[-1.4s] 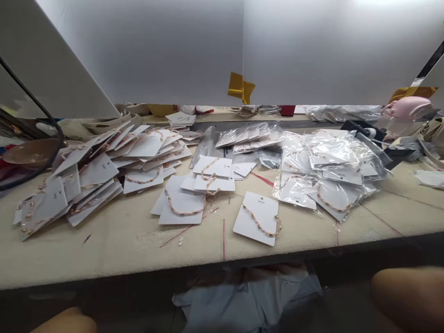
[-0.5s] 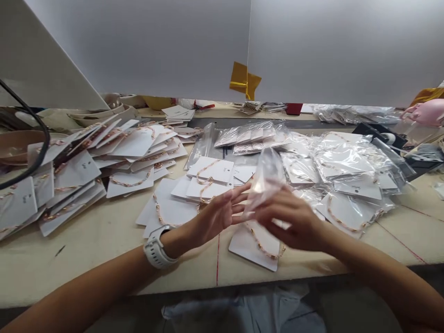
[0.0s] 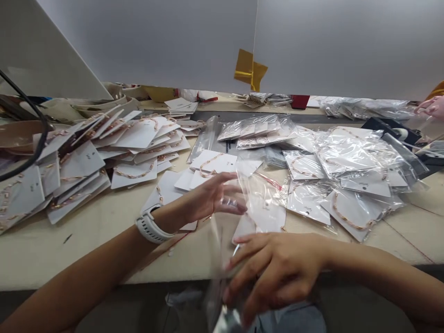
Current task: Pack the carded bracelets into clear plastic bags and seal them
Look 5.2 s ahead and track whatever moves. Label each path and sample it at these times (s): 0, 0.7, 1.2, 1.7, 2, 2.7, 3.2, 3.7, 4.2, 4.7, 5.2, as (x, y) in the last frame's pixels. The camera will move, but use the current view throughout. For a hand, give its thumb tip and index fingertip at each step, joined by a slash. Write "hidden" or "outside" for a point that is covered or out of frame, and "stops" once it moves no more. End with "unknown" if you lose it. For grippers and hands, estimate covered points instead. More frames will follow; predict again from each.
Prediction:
white card with beaded bracelet: (262, 220) (259, 234) (263, 238) (298, 141) (293, 201) (298, 160) (306, 157) (293, 161) (292, 163) (274, 175) (253, 168)
clear plastic bag: (250, 213) (225, 196) (227, 193) (236, 204) (234, 212) (241, 209) stops
left hand: (241, 177)/(245, 182) (222, 154)/(223, 166) (229, 168)/(224, 150) (235, 179)/(232, 155) (244, 198)/(245, 160) (242, 201)/(256, 174) (240, 203)/(255, 172) (241, 206)/(255, 172) (237, 212)/(252, 170) (245, 217)/(259, 171) (245, 178)/(250, 178)
right hand: (262, 307)/(249, 312) (259, 210)/(264, 204) (259, 222)/(266, 205) (315, 163)/(297, 139) (307, 192)/(290, 183) (311, 162)/(305, 164) (322, 158)/(314, 163) (311, 160)/(303, 166) (308, 164)/(302, 168) (291, 173)/(290, 178) (276, 188)/(272, 186)

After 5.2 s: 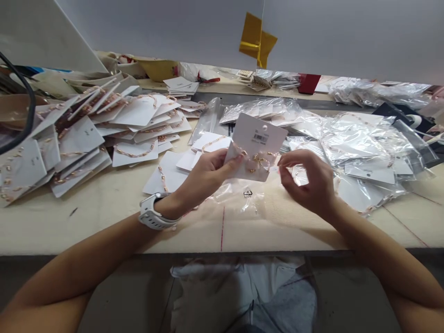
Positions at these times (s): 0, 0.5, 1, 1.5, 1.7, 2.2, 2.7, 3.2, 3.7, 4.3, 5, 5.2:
white card with beaded bracelet: (256, 148) (245, 141) (257, 157) (257, 161) (252, 153) (244, 143) (248, 150) (254, 165) (248, 172) (246, 183) (259, 243) (257, 231)
clear plastic bag: (246, 186) (244, 184) (250, 189) (248, 190) (248, 185) (247, 183) (249, 187) (252, 188) (252, 185) (261, 119) (261, 202) (256, 198)
left hand: (248, 157)/(253, 158) (238, 146)/(242, 145) (250, 162)/(254, 162) (253, 162)/(255, 164) (245, 155)/(247, 154) (236, 149)/(240, 145) (240, 156)/(244, 150) (241, 159)/(249, 147) (230, 142)/(247, 140) unknown
right hand: (279, 168)/(276, 165) (261, 175)/(261, 177) (264, 173)/(261, 165) (274, 170)/(263, 150) (275, 171)/(266, 162) (262, 173)/(263, 164) (268, 170)/(268, 157) (274, 167)/(272, 175) (278, 163)/(277, 171) (332, 74)/(317, 100) (294, 146)/(291, 152) (270, 141)/(270, 140)

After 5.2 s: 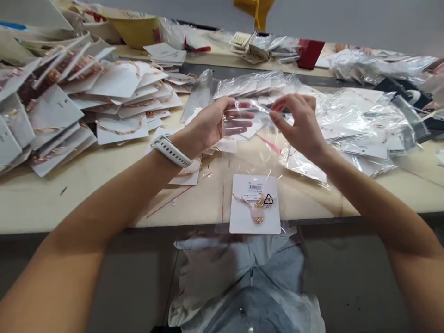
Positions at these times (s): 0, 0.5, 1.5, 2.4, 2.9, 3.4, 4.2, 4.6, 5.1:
clear plastic bag: (254, 174) (252, 176) (255, 176) (254, 177) (254, 179) (253, 180) (253, 182) (258, 182) (259, 180)
thin adhesive backing strip: hidden hidden hidden hidden hidden (260, 121) (261, 114) (290, 105) (325, 99)
left hand: (242, 97)/(249, 105) (229, 92)/(245, 106) (251, 139)/(253, 119) (246, 152)/(263, 118) (246, 155)/(265, 123) (246, 150)/(265, 122) (252, 145)/(259, 114) (257, 152)/(268, 122) (253, 132)/(256, 110)
right hand: (269, 115)/(268, 114) (228, 121)/(226, 104) (237, 113)/(235, 110) (249, 110)/(247, 112) (250, 113)/(254, 117) (255, 110)/(259, 116) (266, 109)/(263, 113) (312, 71)/(310, 79) (333, 80)/(331, 81)

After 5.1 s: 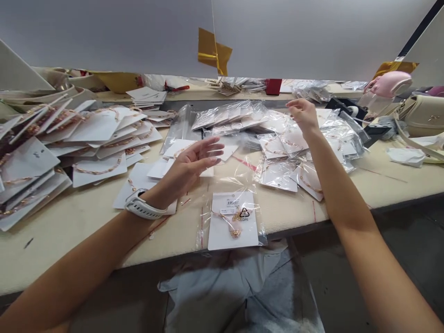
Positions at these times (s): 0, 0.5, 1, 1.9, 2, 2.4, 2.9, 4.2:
white card with beaded bracelet: (233, 219) (233, 219) (232, 218) (231, 214) (230, 215) (225, 221) (228, 219) (221, 219)
clear plastic bag: (232, 201) (230, 198) (229, 197) (227, 194) (226, 195) (224, 211) (227, 215) (221, 218)
thin adhesive backing strip: (286, 120) hidden hidden (258, 202) (258, 202) (258, 202) hidden hidden
left hand: (221, 158)/(222, 140) (205, 148)/(202, 139) (199, 130)/(198, 130) (194, 130)/(192, 134) (194, 133)/(192, 136) (184, 183)/(180, 181) (192, 232)/(204, 222) (188, 232)/(192, 237)
right hand: (288, 106)/(287, 106) (270, 112)/(269, 117) (247, 179)/(239, 178) (242, 160)/(241, 158) (240, 161)/(239, 158) (251, 183)/(240, 178) (254, 211)/(240, 210) (259, 222)/(240, 228)

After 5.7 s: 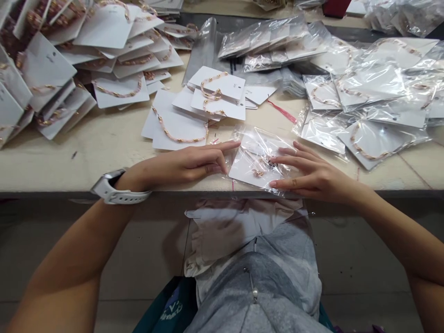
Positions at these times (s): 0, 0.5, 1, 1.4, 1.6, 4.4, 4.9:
white card with beaded bracelet: (256, 162) (257, 163) (256, 164) (256, 163) (257, 149) hidden hidden
clear plastic bag: (257, 162) (259, 160) (256, 163) (258, 160) (258, 147) hidden hidden
left hand: (216, 169)/(220, 178) (227, 136)/(233, 132) (259, 136)/(251, 133) (262, 123)/(251, 126) (260, 104)/(247, 106) unknown
right hand: (288, 185)/(271, 187) (297, 178)/(277, 172) (296, 151)/(282, 142) (296, 152)/(282, 138) (303, 147)/(290, 137) (295, 75)/(292, 89) (294, 84)/(288, 87)

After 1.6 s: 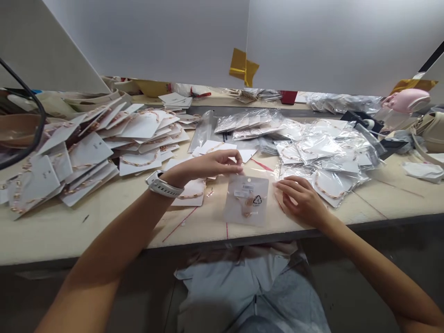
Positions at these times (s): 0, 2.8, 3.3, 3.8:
clear plastic bag: hidden hidden (271, 149) (287, 154)
right hand: (282, 194)/(271, 187) (269, 142)/(269, 149) (269, 147)/(266, 148) (276, 132)/(273, 134)

